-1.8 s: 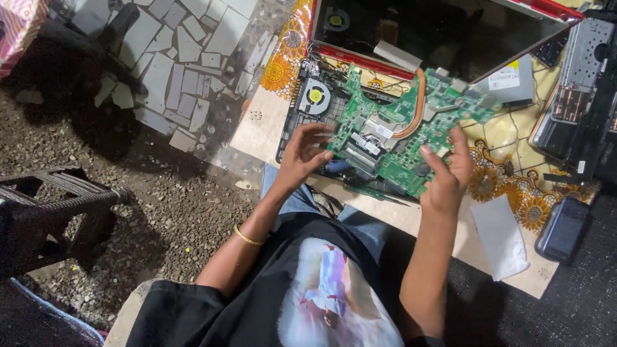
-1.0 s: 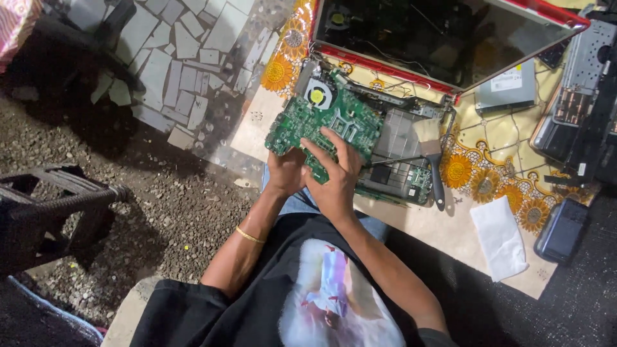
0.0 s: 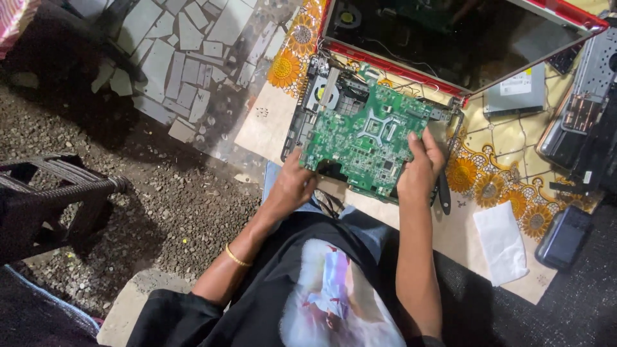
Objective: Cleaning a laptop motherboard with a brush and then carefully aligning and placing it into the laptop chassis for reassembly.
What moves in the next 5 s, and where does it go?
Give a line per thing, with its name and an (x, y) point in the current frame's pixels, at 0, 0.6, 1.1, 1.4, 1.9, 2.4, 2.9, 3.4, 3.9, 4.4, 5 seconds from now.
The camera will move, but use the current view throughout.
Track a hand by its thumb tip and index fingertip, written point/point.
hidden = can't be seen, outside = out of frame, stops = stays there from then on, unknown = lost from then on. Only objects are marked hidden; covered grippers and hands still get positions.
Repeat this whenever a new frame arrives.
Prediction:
green laptop motherboard: (366, 138) (350, 137) (348, 130) (346, 130) (344, 133) (343, 138) (376, 142) (378, 143) (356, 143) (352, 134) (348, 130)
cooling fan with yellow sticker: (325, 93) (325, 93) (325, 93) (325, 93) (325, 93) (325, 93) (325, 93) (323, 93) (271, 99) (292, 126) (290, 114)
left hand: (312, 174)/(316, 172) (297, 182)/(298, 175) (294, 183)/(301, 169) (291, 185)/(294, 169) (301, 168)/(294, 145) (303, 168)/(283, 141) (312, 109)/(302, 91) (335, 106)/(307, 88) (283, 112)/(266, 99) (301, 142)/(280, 122) (304, 131)/(279, 109)
right hand: (413, 129)/(428, 122) (391, 126)/(407, 120) (394, 122)/(408, 117) (391, 118)/(408, 111) (384, 125)/(400, 119) (383, 132)/(399, 125) (406, 141)/(414, 131) (409, 145)/(417, 133) (396, 136)/(411, 127) (387, 131)/(404, 124) (386, 125)/(402, 120)

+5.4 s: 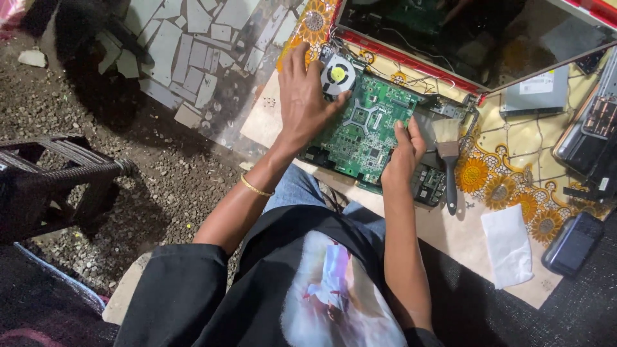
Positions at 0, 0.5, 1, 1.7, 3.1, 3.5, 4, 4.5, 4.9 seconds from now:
cooling fan with yellow sticker: (337, 75) (341, 80) (308, 75) (339, 86) stops
left hand: (353, 90)/(324, 71) (358, 92)/(322, 73) (314, 82)/(292, 67) (354, 104)/(314, 71) (327, 97)/(329, 72) (296, 113)/(301, 99) (308, 137)/(302, 119) (321, 152)/(305, 124) (320, 149)/(308, 116)

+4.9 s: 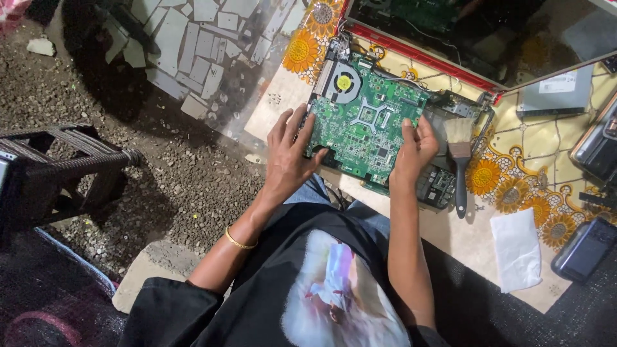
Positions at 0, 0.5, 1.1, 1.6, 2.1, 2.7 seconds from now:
blue-handled screwdriver: hidden (404, 160) (403, 170) (457, 205) (518, 183) (515, 163)
right hand: (408, 120)/(422, 113) (419, 134)/(419, 128) (413, 171)/(407, 165) (470, 213)/(474, 205) (527, 195)/(534, 188) (525, 175)/(525, 164)

